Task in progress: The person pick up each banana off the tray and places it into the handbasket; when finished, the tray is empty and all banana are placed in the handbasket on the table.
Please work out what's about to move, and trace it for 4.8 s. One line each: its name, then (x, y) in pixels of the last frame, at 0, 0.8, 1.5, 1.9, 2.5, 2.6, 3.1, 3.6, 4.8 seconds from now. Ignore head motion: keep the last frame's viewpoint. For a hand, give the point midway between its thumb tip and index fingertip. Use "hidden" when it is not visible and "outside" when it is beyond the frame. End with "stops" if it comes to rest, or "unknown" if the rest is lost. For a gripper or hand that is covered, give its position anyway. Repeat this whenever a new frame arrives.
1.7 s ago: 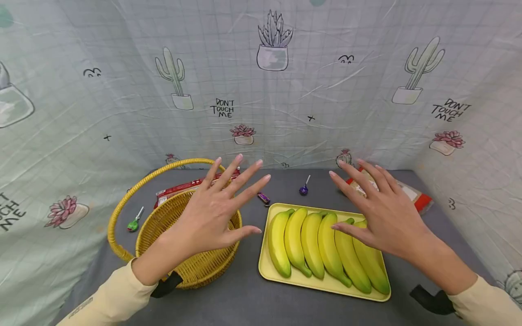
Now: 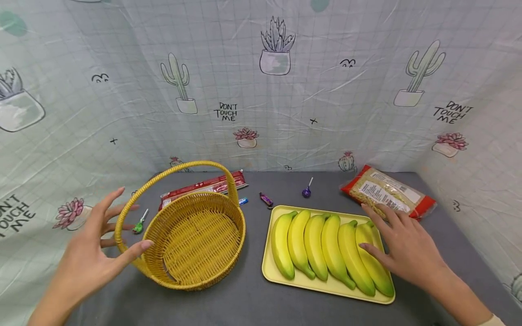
yellow banana: (371, 261) (371, 261) (368, 253) (365, 249) (360, 235) (356, 232) (332, 222) (297, 219) (220, 232)
left hand: (134, 219) (129, 246) stops
right hand: (360, 226) (361, 241) (361, 244) (360, 243) (356, 230) (353, 228) (331, 219) (296, 219) (219, 234)

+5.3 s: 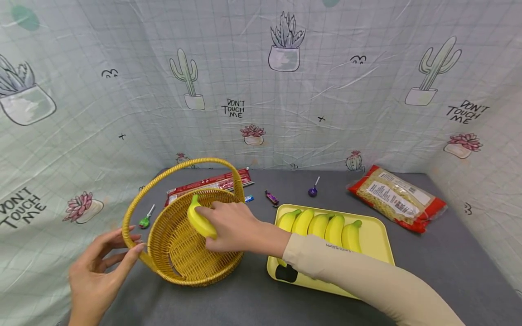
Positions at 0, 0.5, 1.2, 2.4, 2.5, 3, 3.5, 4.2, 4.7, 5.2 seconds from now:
yellow banana: (201, 223) (179, 230) (183, 247) (199, 255) stops
yellow banana: (352, 241) (352, 241) (352, 241) (352, 241) (352, 241) (352, 241) (352, 241) (352, 241) (352, 241) (363, 258)
right hand: (199, 225) (179, 233) (174, 239) (261, 215) (268, 213) (294, 211) (316, 218) (339, 229) (346, 240) (358, 242)

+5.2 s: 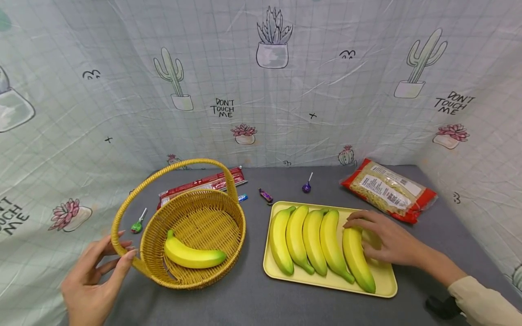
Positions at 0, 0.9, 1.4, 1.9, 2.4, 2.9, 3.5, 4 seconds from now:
yellow banana: (355, 256) (359, 253) (352, 248) (340, 244) (324, 238) (296, 228) (260, 220) (227, 219)
right hand: (352, 237) (361, 238) (359, 236) (351, 237) (338, 231) (309, 219) (271, 207) (238, 205)

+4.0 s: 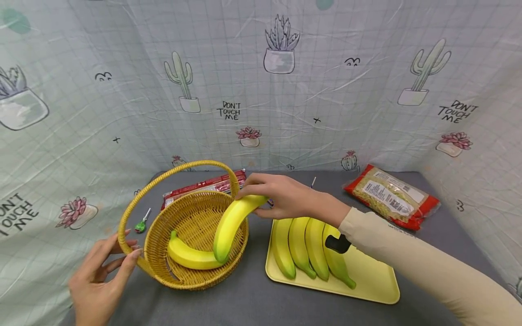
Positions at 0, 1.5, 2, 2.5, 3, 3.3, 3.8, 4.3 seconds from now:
yellow banana: (232, 219) (174, 221) (184, 224) (198, 221) stops
right hand: (243, 207) (184, 209) (187, 217) (211, 228) (253, 216) (280, 216) (313, 230) (324, 239)

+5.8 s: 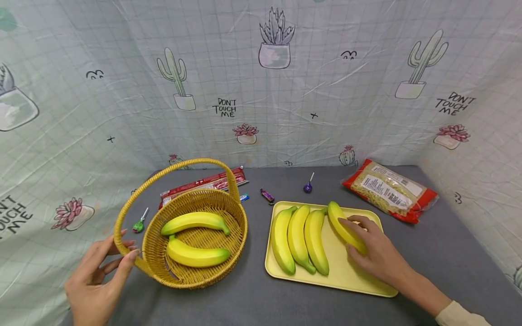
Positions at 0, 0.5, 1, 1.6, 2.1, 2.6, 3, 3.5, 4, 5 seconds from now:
yellow banana: (344, 230) (341, 218) (330, 208) (306, 202) (283, 205) (263, 208) (235, 213) (211, 213) (187, 218) (200, 243)
right hand: (343, 233) (342, 224) (332, 214) (307, 209) (286, 213) (265, 217) (240, 223) (216, 222) (190, 224) (196, 242)

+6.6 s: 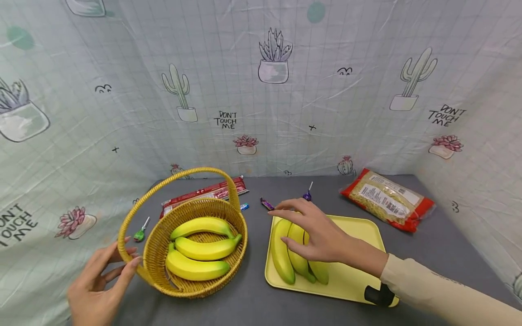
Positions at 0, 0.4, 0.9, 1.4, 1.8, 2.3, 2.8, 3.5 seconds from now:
yellow banana: (319, 269) (319, 269) (319, 269) (319, 269) (320, 251) (324, 245) (325, 241) (325, 236)
right hand: (275, 227) (293, 232) (301, 239) (302, 247) (311, 248) (320, 249) (323, 243) (325, 238)

